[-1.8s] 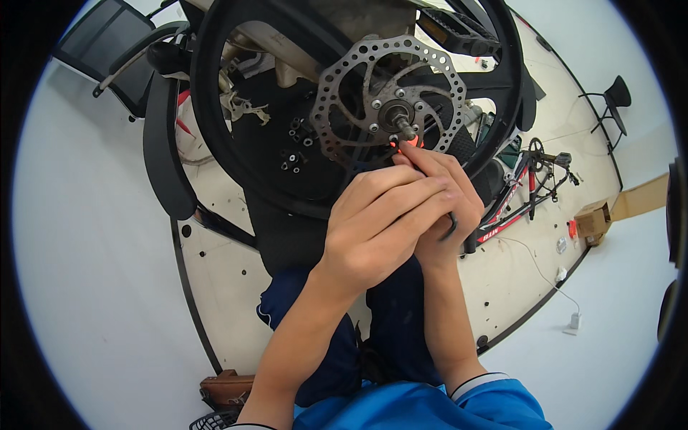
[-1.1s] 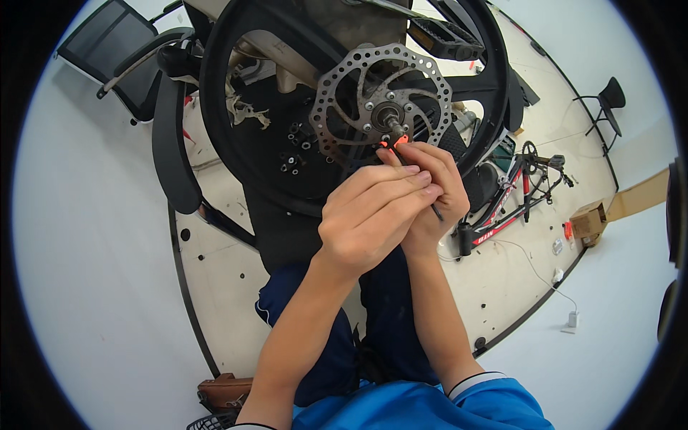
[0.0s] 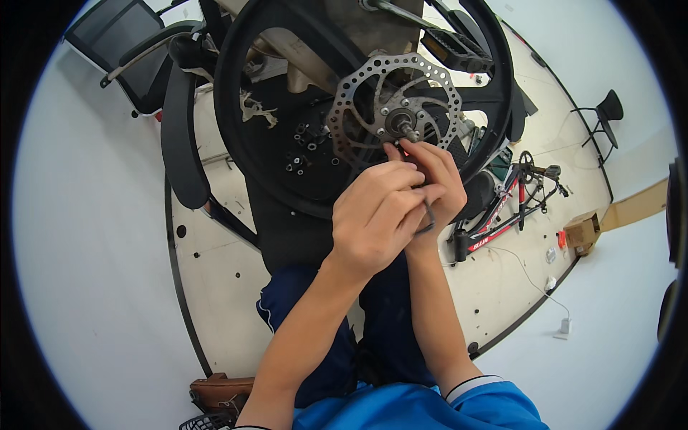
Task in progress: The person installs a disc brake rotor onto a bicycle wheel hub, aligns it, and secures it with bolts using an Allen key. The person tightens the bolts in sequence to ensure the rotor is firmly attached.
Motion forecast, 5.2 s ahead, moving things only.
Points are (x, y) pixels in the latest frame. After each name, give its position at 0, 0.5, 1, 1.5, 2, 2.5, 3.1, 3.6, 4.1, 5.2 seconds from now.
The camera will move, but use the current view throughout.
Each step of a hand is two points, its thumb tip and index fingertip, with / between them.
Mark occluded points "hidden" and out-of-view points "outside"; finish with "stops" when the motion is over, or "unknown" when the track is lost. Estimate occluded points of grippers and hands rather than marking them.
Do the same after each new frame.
black L-shaped Allen key: (419, 193) (423, 189) (425, 193) (423, 197) (421, 242) (314, 214) (388, 211) (400, 201) (404, 181) (407, 178)
small rotor bolt: (397, 142) (394, 140) (395, 140) (397, 145) (464, 187) hidden hidden hidden hidden hidden
left hand: (426, 189)/(421, 182) (417, 190)/(430, 178) (418, 198)/(440, 183) (426, 189)/(420, 190) (434, 228)/(424, 230) (351, 181)/(327, 191) (394, 197)/(386, 197) (395, 189)/(402, 183) (395, 180)/(413, 168) (395, 191)/(419, 174)
right hand: (404, 160)/(408, 143) (394, 155)/(406, 139) (393, 159)/(405, 142) (401, 161)/(407, 148) (465, 189)/(468, 187) (390, 192)/(392, 185) (413, 221)/(418, 208) (390, 175)/(392, 157) (387, 164)/(392, 139) (383, 165)/(390, 139)

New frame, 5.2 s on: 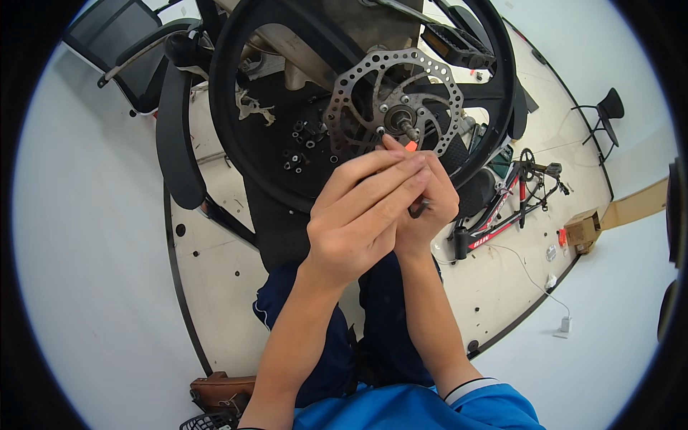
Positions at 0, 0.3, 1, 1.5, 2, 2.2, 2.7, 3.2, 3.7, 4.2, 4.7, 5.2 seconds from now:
black L-shaped Allen key: (406, 178) (397, 183) (392, 182) (349, 190) (346, 197) (346, 200) (339, 203) (335, 200) (420, 212) (439, 180) (447, 177) (441, 179)
left hand: (394, 191)/(419, 175) (393, 184)/(401, 167) (388, 176)/(389, 174) (360, 184)/(333, 204) (366, 185)/(339, 193) (368, 186)/(341, 191) (363, 185)/(336, 192) (365, 178)/(343, 182) (418, 201)/(422, 196) (428, 175)/(448, 162) (438, 176)/(458, 161) (432, 178)/(444, 163)
right hand: (382, 164)/(389, 138) (389, 160)/(393, 136) (383, 153)/(390, 130) (370, 144)/(380, 127) (376, 139)/(387, 127) (375, 137)/(388, 125) (378, 140)/(390, 131) (390, 183)/(396, 179) (417, 191)/(424, 174) (416, 164)/(427, 148) (421, 164)/(430, 142) (427, 161)/(429, 139)

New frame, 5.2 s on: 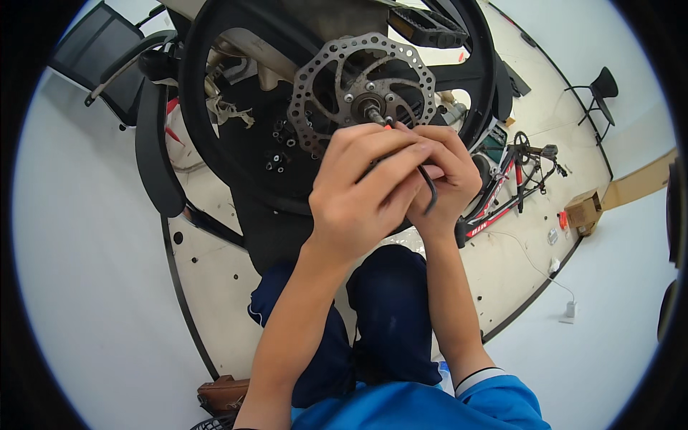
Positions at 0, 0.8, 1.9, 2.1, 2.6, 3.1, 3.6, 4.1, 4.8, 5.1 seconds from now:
black L-shaped Allen key: (417, 164) (421, 159) (327, 174) (326, 168) (315, 169) (310, 150) (325, 146) (332, 144) (384, 126) (390, 134)
small rotor bolt: (389, 119) (391, 115) (386, 123) (390, 119) (386, 151) hidden hidden hidden hidden hidden
left hand: (409, 164)/(417, 147) (406, 153)/(425, 137) (357, 149)/(341, 147) (357, 148)/(342, 144) (348, 147)/(332, 141) (340, 135)/(321, 127) (342, 129)/(330, 115) (349, 126)/(341, 112) (361, 119)/(365, 89) (360, 119)/(362, 97)
right hand: (405, 148)/(403, 124) (391, 131)/(399, 112) (390, 130)/(393, 114) (390, 127)/(399, 117) (393, 160)/(397, 150) (371, 165)/(376, 156) (421, 176)/(423, 170) (387, 136)/(387, 119) (380, 135)/(372, 115) (362, 128)/(375, 105)

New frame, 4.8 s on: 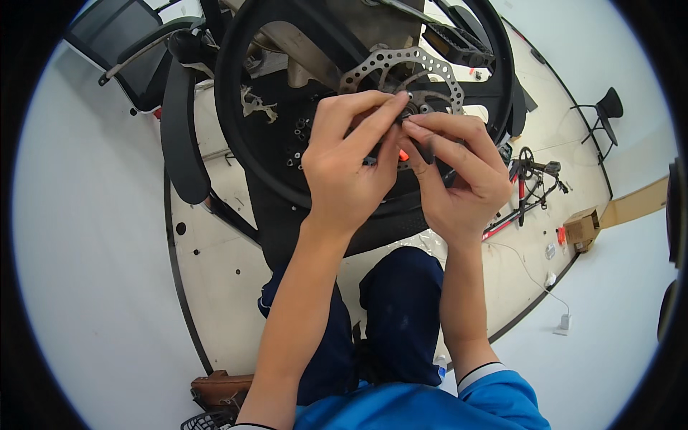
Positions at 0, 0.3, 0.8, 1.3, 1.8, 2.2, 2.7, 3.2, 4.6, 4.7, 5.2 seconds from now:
black L-shaped Allen key: (417, 135) (421, 144) (421, 137) (425, 140) (432, 134) (439, 132) (447, 127) (497, 139) (460, 127) (461, 126) (469, 135)
small rotor bolt: hidden hidden hidden hidden hidden hidden (395, 108) (412, 196) hidden hidden hidden
left hand: (394, 127)/(403, 100) (392, 127)/(398, 107) (389, 123)/(394, 107) (391, 124)/(406, 98) (397, 126)/(407, 102) (395, 118)/(398, 103) (379, 116)/(386, 96) (404, 197)/(402, 191) (419, 126)/(433, 95) (422, 127)/(436, 98) (432, 120)/(433, 104)
right hand: (411, 143)/(409, 125) (395, 135)/(412, 116) (397, 133)/(410, 107) (409, 137)/(412, 117) (409, 130)/(420, 111) (406, 124)/(418, 110) (412, 123)/(414, 100) (468, 123)/(466, 113) (439, 123)/(452, 115) (441, 125)/(452, 118) (446, 128)/(461, 114)

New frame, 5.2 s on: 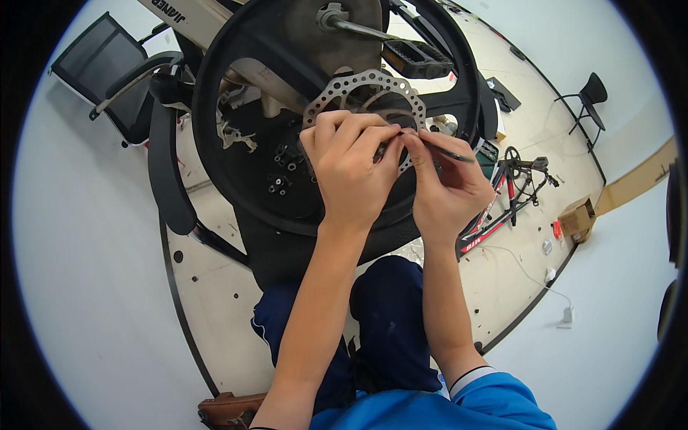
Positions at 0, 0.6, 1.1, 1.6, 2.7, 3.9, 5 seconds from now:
black L-shaped Allen key: (433, 146) (439, 153) (416, 148) (423, 157) (449, 157) (450, 155) (428, 160)
left hand: (396, 136)/(395, 121) (394, 142)/(393, 126) (382, 143)/(382, 129) (386, 145)/(387, 125) (375, 137)/(372, 127) (373, 130)/(367, 123) (366, 138)/(366, 132)
right hand: (409, 143)/(422, 128) (410, 141)/(417, 131) (395, 153)/(408, 126) (405, 151)/(412, 134) (436, 146)/(432, 136) (437, 146)/(432, 138) (414, 157)/(407, 152)

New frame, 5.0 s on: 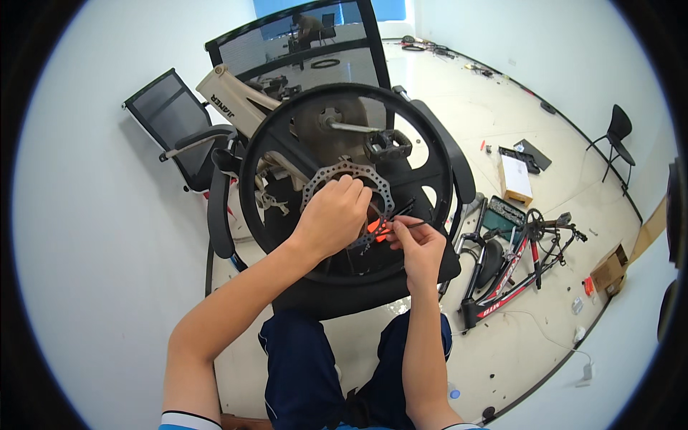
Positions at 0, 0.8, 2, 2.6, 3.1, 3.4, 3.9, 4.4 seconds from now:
black L-shaped Allen key: (411, 225) (418, 237) (415, 237) (426, 242) (436, 240) (430, 237) (387, 205) (386, 198)
left hand: (356, 208)/(355, 203) (360, 206)/(354, 199) (359, 202)/(361, 194) (358, 201)/(352, 197) (373, 285)/(361, 286) (380, 265)/(370, 265) (368, 274)/(362, 277) (348, 200)/(351, 186)
right hand: (397, 222)/(393, 219) (409, 225)/(405, 220) (402, 229)/(399, 226) (420, 225)/(419, 221) (440, 226)/(438, 222) (422, 230)/(421, 225) (374, 199)/(372, 193) (376, 190)/(375, 184)

